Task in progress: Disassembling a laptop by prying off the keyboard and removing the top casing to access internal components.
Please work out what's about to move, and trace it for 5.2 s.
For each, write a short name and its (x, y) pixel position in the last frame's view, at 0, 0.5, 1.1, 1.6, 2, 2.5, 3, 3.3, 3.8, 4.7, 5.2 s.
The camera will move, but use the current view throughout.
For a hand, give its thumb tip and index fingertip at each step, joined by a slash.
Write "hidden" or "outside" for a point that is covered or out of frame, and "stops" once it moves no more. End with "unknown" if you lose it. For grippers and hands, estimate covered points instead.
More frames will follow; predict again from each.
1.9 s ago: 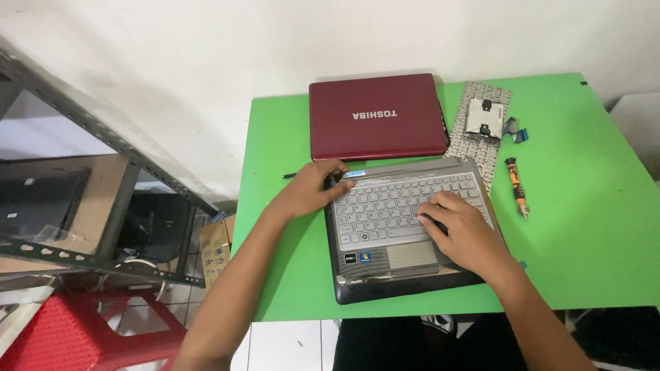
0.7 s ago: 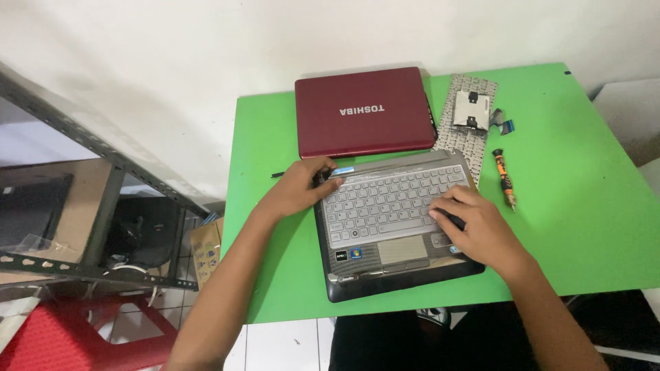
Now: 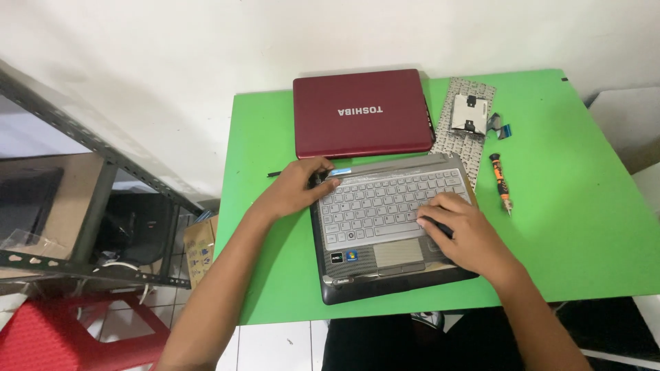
black cloth: (440, 227) (450, 225) (446, 223) (437, 224) (445, 215) (456, 213) (464, 214) (444, 215) (462, 221) (471, 212) (476, 224)
left hand: (336, 187)/(334, 173) (334, 185)/(333, 170) (331, 165)/(337, 158) (328, 171)/(334, 162) (327, 172)/(335, 162) (329, 167)/(337, 157) stops
right hand: (424, 222)/(415, 215) (433, 220)/(423, 212) (428, 216)/(425, 213) (419, 215)/(414, 215) (427, 208)/(421, 203) (438, 205)/(434, 200) (445, 205)/(439, 201) (428, 206)/(421, 201) (446, 211)/(440, 206) (457, 216)/(457, 201) (459, 224)/(454, 213)

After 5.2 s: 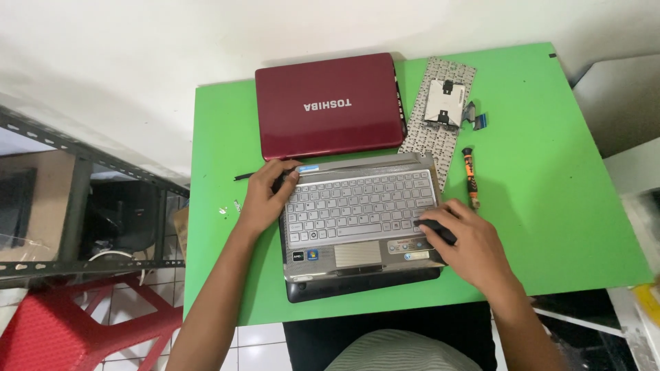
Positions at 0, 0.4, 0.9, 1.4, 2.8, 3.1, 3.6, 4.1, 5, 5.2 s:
black cloth: (440, 231) (438, 231) (452, 220) (446, 219) (457, 227) (451, 241) (443, 238) (394, 242) (343, 241) (374, 233)
right hand: (425, 231)/(420, 219) (421, 229)/(418, 223) (435, 219)/(432, 212) (430, 220)/(430, 213) (439, 226)/(440, 219) (432, 239)/(431, 232) (427, 235)/(424, 228) (378, 235)/(375, 231) (329, 236)/(325, 232) (358, 229)/(354, 223)

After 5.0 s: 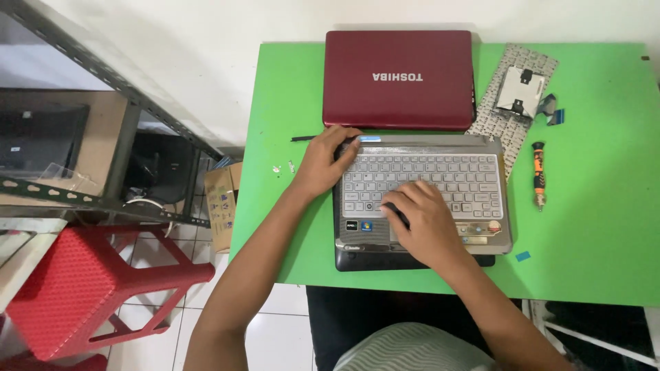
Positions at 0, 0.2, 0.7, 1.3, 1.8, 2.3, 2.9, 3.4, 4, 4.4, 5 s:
black cloth: (398, 214) (431, 211) (367, 222) (377, 230) (352, 238) (489, 237) (467, 246) (453, 236) (371, 224) (479, 225) (515, 204)
right hand: (385, 207)/(381, 202) (414, 205)/(411, 198) (351, 210)/(348, 207) (359, 224)/(354, 219) (339, 239)/(336, 238) (471, 222)/(472, 219) (447, 229)/(447, 227) (440, 219)/(440, 217) (359, 220)/(357, 219) (459, 217)/(460, 209) (504, 187)/(505, 185)

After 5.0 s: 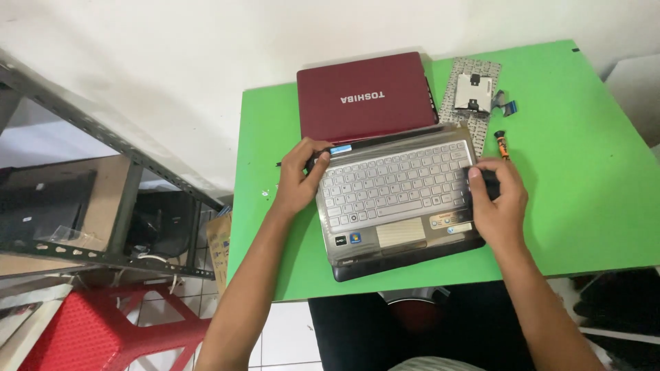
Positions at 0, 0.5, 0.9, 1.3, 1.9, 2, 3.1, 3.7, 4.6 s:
laptop top casing with silver keyboard: (397, 191) (398, 194) (399, 194) (396, 193) (394, 192) (391, 188) (418, 187) (410, 205) (412, 202)
black cloth: (489, 184) (482, 193) (485, 196) (488, 189) (483, 194) (488, 194) (462, 237) (511, 231) (370, 221)
left hand: (326, 152)/(334, 147) (328, 155)/(334, 149) (330, 157)/(330, 147) (333, 159)/(327, 163) (313, 128)/(317, 145) (307, 119)/(313, 137) (382, 141)/(375, 137) (377, 164)/(374, 154) (376, 169)/(368, 165)
right hand: (474, 171)/(475, 169) (486, 173)/(484, 172) (483, 170)/(478, 170) (468, 176)/(472, 173) (467, 182)/(476, 179) (480, 185)/(475, 180) (438, 224)/(453, 249) (493, 241)/(498, 206) (363, 222)/(359, 219)

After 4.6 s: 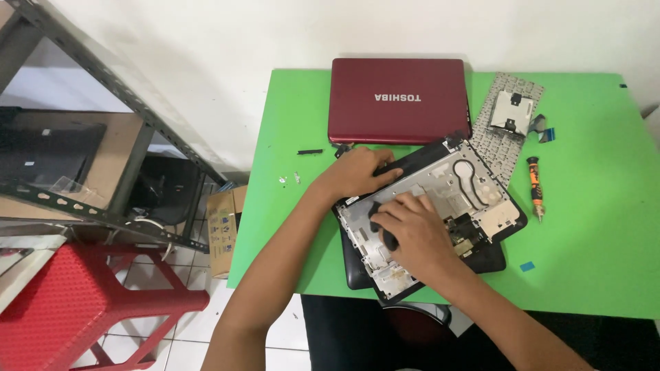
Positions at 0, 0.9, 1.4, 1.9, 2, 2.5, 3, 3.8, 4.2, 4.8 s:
black cloth: (385, 227) (371, 232) (378, 209) (367, 217) (368, 218) (381, 208) (372, 214) (383, 207) (417, 194) (409, 202)
right hand: (378, 227)/(374, 223) (371, 236)/(362, 231) (382, 210)/(370, 200) (370, 222)/(360, 215) (376, 225)/(361, 220) (393, 213)/(380, 201) (386, 222)/(371, 210) (395, 215)/(381, 204) (427, 197)/(413, 186) (412, 207)/(403, 199)

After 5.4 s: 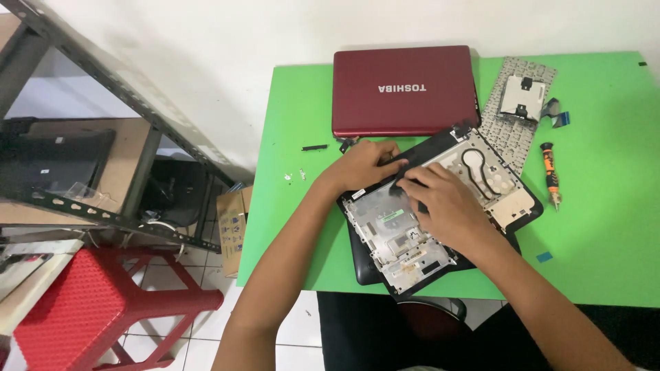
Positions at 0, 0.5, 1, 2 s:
right hand: (413, 195)/(402, 189) (415, 190)/(405, 182) (407, 207)/(394, 196) (425, 200)/(415, 192)

